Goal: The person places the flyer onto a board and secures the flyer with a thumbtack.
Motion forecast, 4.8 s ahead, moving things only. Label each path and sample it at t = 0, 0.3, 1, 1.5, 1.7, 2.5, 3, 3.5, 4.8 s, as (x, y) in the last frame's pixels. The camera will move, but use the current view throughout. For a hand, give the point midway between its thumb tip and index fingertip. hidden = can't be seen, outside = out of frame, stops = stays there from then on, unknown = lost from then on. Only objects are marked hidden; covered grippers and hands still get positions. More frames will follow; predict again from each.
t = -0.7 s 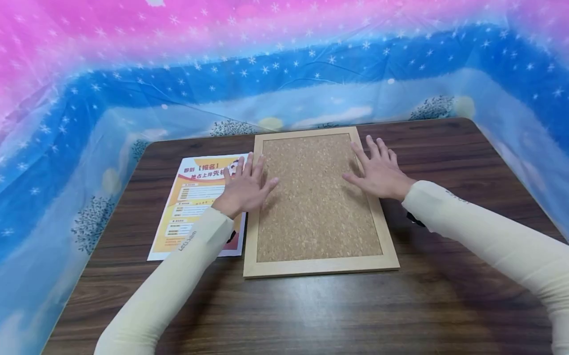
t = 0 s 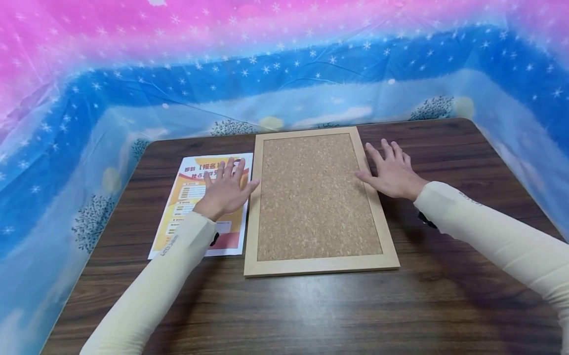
orange and white printed flyer: (203, 203) (203, 203) (203, 203) (203, 203) (203, 203) (202, 202) (203, 196) (202, 176) (271, 186)
small thumbtack: hidden hidden (395, 172) (395, 172) (396, 173) (394, 172) (388, 168) (381, 155) (367, 153)
left hand: (247, 170) (235, 173) (202, 184) (174, 200) (171, 205) (175, 212) (160, 194) (158, 179) (229, 179)

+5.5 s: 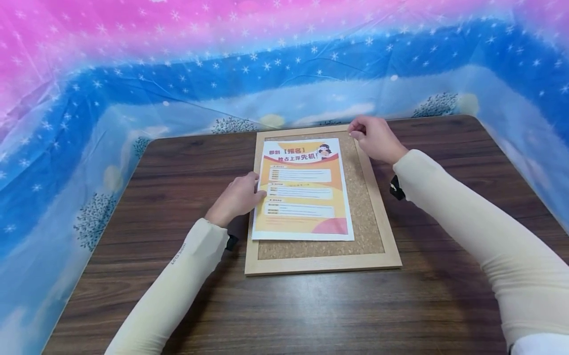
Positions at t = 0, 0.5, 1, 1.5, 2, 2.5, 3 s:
orange and white printed flyer: (302, 186) (311, 188) stops
small thumbtack: (350, 135) (327, 133) (314, 139) (309, 141) stops
left hand: (259, 184) (267, 190) (270, 190) stops
right hand: (342, 135) (321, 134) (307, 140) (302, 142) stops

